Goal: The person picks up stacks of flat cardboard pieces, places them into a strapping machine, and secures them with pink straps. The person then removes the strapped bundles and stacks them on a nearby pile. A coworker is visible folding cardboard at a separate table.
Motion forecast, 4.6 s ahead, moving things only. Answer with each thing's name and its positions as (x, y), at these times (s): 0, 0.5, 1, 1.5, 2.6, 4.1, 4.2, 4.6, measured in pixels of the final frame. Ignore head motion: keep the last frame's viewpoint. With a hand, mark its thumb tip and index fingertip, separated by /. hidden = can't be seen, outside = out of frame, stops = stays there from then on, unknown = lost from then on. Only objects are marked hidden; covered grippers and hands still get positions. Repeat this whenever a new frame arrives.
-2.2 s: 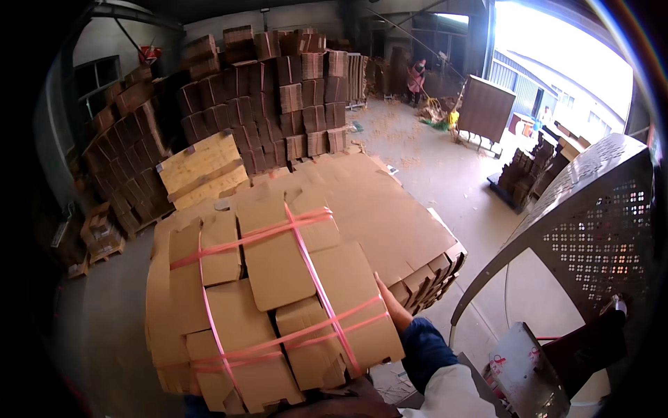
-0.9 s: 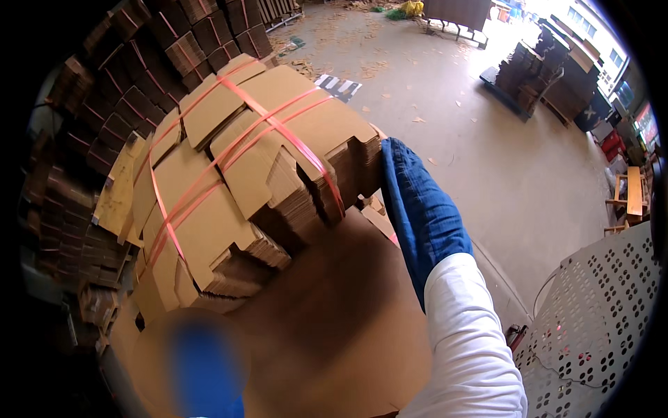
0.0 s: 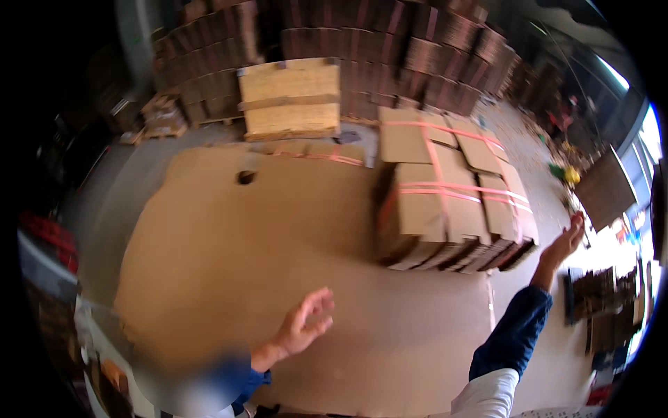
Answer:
stack of flat cardboard pieces: hidden (101, 340) (101, 340) (103, 345) (98, 357) (148, 414) (144, 415) outside
left hand: (331, 320)/(328, 291) (162, 369)/(155, 355) (105, 376)/(101, 378) (102, 371)/(98, 366) (99, 374)/(92, 378) (144, 411)/(149, 405) (137, 410)/(148, 410) (142, 405)/(158, 414)
right hand: (578, 221)/(580, 211) (170, 303)/(171, 290) (108, 301)/(110, 293) (95, 308)/(102, 308) (88, 326)/(95, 332) outside outside outside

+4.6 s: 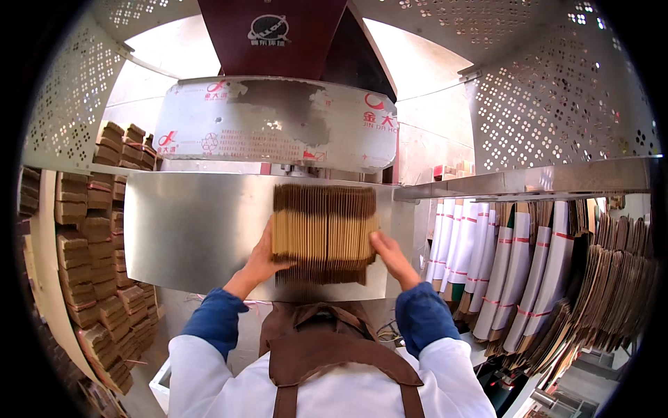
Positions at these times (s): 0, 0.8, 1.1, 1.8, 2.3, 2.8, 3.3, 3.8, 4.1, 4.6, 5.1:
stack of flat cardboard pieces: (324, 232) (341, 231) (355, 231) (329, 254) (329, 254) (335, 250) (358, 229) (344, 231) (307, 232) (358, 211) (368, 205)
left hand: (293, 264)/(275, 219) (346, 265)/(349, 220) (359, 265)/(359, 223) (361, 270)/(353, 248) (358, 276)/(350, 262) (353, 279)/(346, 264) (366, 260)/(366, 236) (355, 274)/(350, 234) (288, 270)/(270, 236) (335, 243)/(317, 206) (346, 234)/(329, 200)
right hand: (377, 233)/(371, 228) (381, 235)/(370, 237) (378, 230)/(401, 199) (273, 143)/(279, 128) (310, 128)/(307, 126) (318, 122)/(313, 120) (407, 202)/(402, 201) (387, 219)/(373, 226) (354, 237)/(353, 226) (398, 218)/(397, 210) (383, 240)/(390, 237)

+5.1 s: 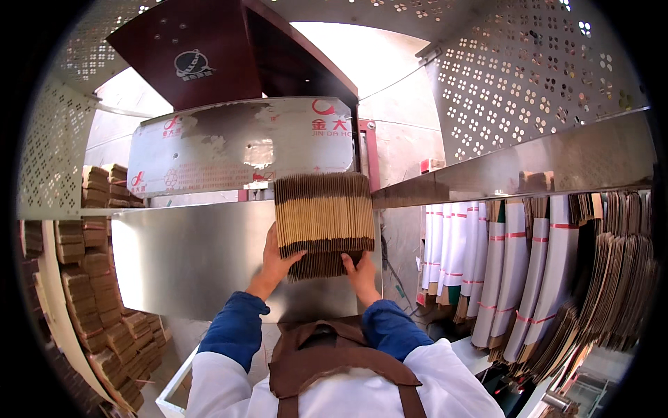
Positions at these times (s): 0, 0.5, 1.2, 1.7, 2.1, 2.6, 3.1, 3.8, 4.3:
stack of flat cardboard pieces: (324, 222) (328, 196) (332, 184) (333, 180) (334, 181) (332, 182) (333, 183) (329, 191) (322, 241)
left hand: (304, 254)/(281, 221) (305, 227)/(282, 194) (308, 221)/(286, 192) (311, 219)/(290, 191) (312, 219)/(292, 189) (310, 219)/(290, 189) (311, 217)/(292, 187) (306, 225)/(285, 196) (307, 281)/(274, 231)
right hand: (347, 255)/(357, 251) (347, 232)/(361, 222) (347, 229)/(360, 217) (349, 229)/(365, 212) (349, 229)/(362, 216) (347, 228)/(360, 218) (347, 230)/(359, 219) (344, 238)/(358, 224) (345, 272)/(368, 228)

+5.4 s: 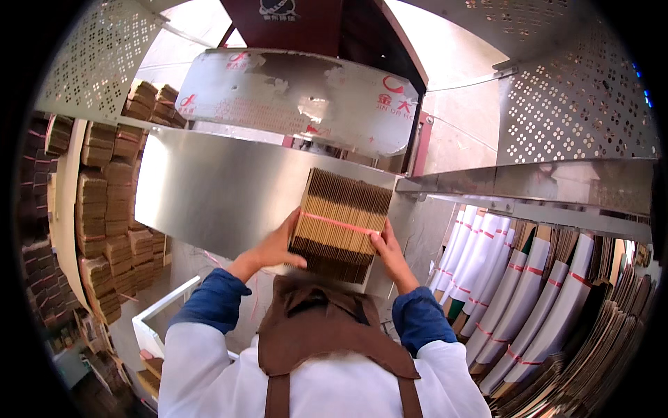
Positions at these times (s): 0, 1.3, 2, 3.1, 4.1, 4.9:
stack of flat cardboard pieces: (340, 223) hidden hidden (138, 191) stops
stack of flat cardboard pieces: hidden (172, 389) (189, 387) (180, 354) (276, 253) (286, 204)
left hand: (306, 256)/(297, 205) (191, 380)/(198, 396) (203, 385)/(215, 400) (188, 373)/(175, 357) (246, 242)/(254, 227) (260, 241)/(251, 207)
right hand: (374, 231)/(385, 213) (127, 297)/(120, 294) (165, 375)/(168, 376) (163, 333)/(171, 321) (326, 223)/(327, 236) (337, 203)/(338, 191)

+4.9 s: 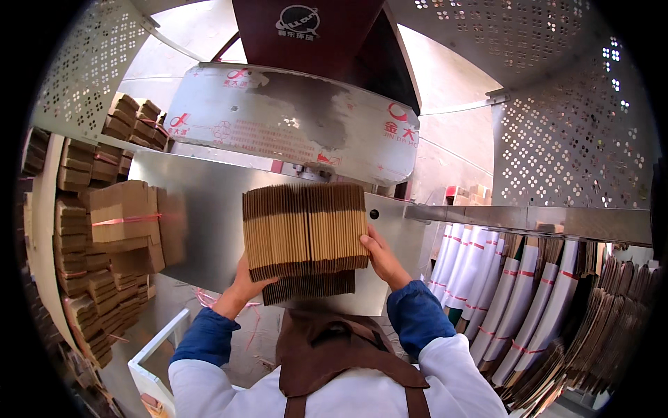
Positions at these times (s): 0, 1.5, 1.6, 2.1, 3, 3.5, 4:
stack of flat cardboard pieces: (306, 238) (386, 243) (387, 240) (373, 249) (367, 244) (335, 239) (344, 227)
left hand: (278, 278)/(265, 242) (350, 288)/(351, 267) (351, 294)/(353, 275) (343, 304)/(344, 288) (368, 277)/(377, 251) (333, 277)/(321, 228) (316, 259)/(303, 217)
right hand: (363, 236)/(357, 222) (288, 133)/(294, 142) (297, 130)/(300, 139) (321, 120)/(319, 123) (412, 241)/(404, 241) (387, 236)/(380, 234) (383, 241)/(391, 224)

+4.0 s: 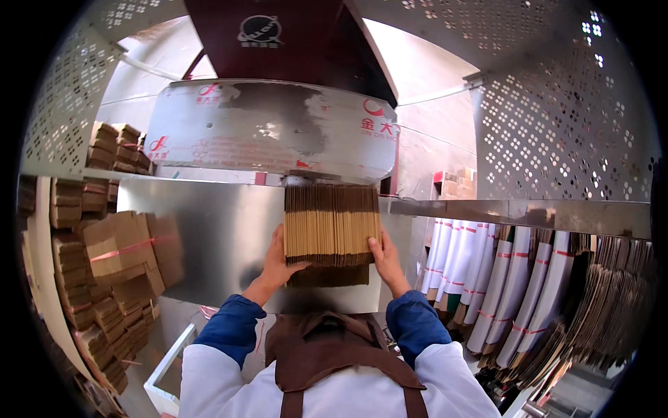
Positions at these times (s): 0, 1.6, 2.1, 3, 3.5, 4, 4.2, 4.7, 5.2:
stack of flat cardboard pieces: (331, 230) (372, 190) (380, 189) (377, 182) (377, 182) (376, 183) (376, 184) (341, 232) (363, 235)
left hand: (307, 264)/(289, 225) (343, 219)/(327, 185) (350, 222)/(338, 187) (353, 215)/(339, 180) (354, 215)/(338, 181) (351, 215)/(338, 179) (351, 215)/(338, 179) (320, 267)/(337, 243) (354, 273)/(382, 262)
right hand: (370, 240)/(377, 222) (377, 232)/(391, 226) (383, 235)/(394, 227) (383, 229)/(398, 217) (381, 230)/(395, 219) (380, 232)/(391, 222) (380, 231)/(391, 226) (328, 275)/(332, 269) (332, 262)/(327, 257)

